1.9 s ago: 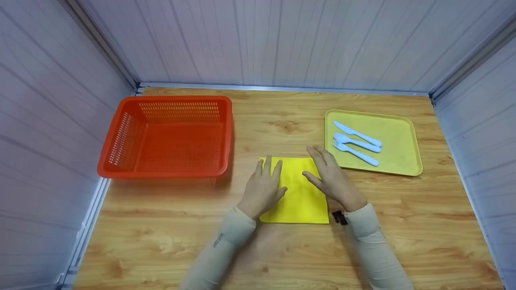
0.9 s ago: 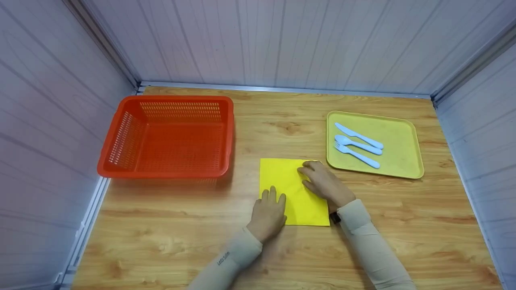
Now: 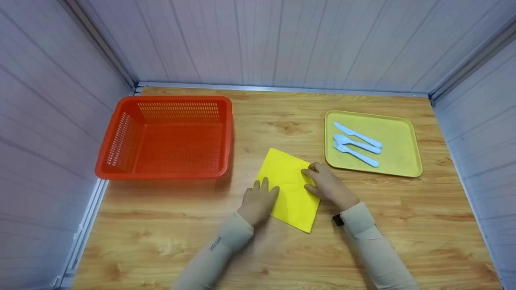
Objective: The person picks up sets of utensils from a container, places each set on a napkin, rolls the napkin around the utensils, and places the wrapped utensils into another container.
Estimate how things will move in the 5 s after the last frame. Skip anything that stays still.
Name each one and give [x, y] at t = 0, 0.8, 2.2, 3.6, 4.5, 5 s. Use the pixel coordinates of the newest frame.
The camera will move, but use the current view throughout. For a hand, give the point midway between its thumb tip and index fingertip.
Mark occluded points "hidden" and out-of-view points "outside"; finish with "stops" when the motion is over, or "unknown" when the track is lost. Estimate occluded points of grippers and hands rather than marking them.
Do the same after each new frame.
white plastic fork: [356, 155] [356, 155] [356, 155] [335, 145] [279, 163] [276, 164]
left hand: [270, 191] [268, 184] [306, 168] [295, 172] [261, 183] [262, 184]
right hand: [301, 177] [303, 181] [333, 161] [336, 149] [277, 165] [274, 165]

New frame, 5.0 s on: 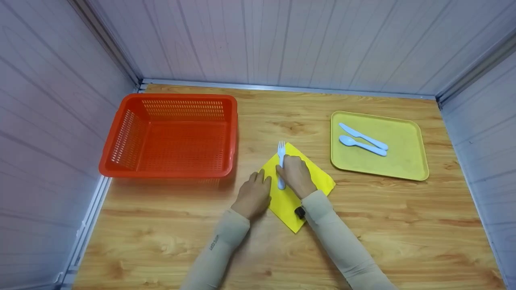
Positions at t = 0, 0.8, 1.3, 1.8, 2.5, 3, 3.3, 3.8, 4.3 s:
white plastic spoon: [363, 146] [363, 146] [363, 146] [358, 144] [360, 144] [349, 144] [332, 151] [300, 162] [292, 163]
left hand: [266, 185] [270, 183] [313, 176] [335, 171] [336, 172] [322, 173] [293, 176] [267, 188] [268, 189]
right hand: [279, 166] [282, 165] [325, 151] [354, 142] [357, 142] [346, 144] [326, 150] [297, 160] [290, 161]

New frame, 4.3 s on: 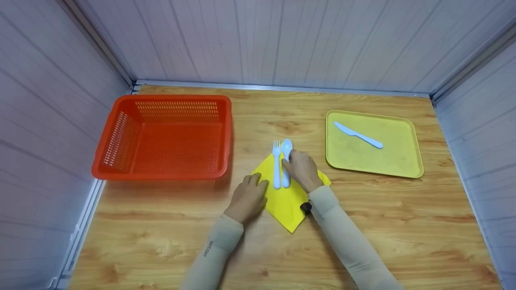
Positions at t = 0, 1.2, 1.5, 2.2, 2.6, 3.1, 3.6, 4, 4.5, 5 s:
white plastic knife: [359, 135] [359, 135] [359, 135] [359, 134] [360, 134] [360, 133] [327, 146] [300, 161] [292, 162] [291, 163]
left hand: [263, 189] [264, 186] [282, 174] [334, 170] [334, 172] [331, 169] [289, 167] [269, 178] [267, 183] [266, 183]
right hand: [285, 161] [289, 157] [312, 148] [359, 135] [360, 135] [360, 136] [324, 150] [298, 164] [293, 167] [291, 166]

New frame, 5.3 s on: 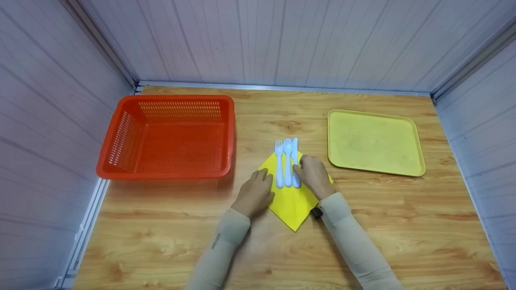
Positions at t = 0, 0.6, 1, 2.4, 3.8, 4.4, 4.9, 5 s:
yellow napkin: [289, 187] [289, 187] [290, 188] [289, 173] stops
white plastic knife: [295, 162] [297, 148] stops
left hand: [269, 182] [271, 201] [269, 203] [265, 178] [290, 182] stops
right hand: [295, 166] [302, 197] [302, 205] [309, 177] [296, 174] [303, 170] stops

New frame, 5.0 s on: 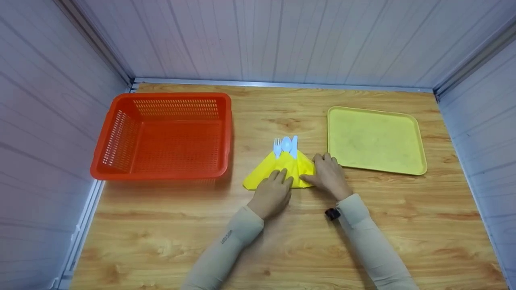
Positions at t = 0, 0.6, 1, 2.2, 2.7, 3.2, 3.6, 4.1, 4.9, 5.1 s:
yellow napkin: [288, 172] [288, 171] [283, 171] [279, 170] stops
right hand: [305, 168] [312, 170] [298, 167] [283, 174] [278, 176] [273, 176] [270, 177] stops

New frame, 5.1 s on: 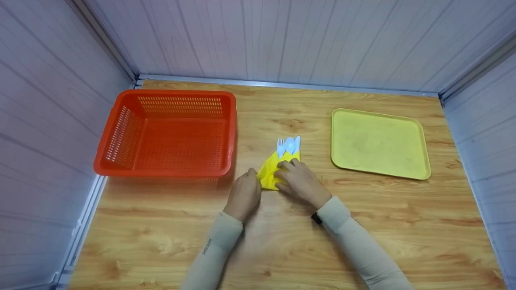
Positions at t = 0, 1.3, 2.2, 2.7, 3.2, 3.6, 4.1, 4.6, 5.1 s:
yellow napkin: [280, 172] [287, 172] [289, 171] [289, 171] [290, 171] stops
left hand: [253, 178] [277, 173] [289, 176] [292, 172] [288, 173] [287, 174] [282, 170] [281, 168] [290, 171]
right hand: [272, 178] [284, 164] [290, 157] [293, 158] [298, 164] [298, 176] stops

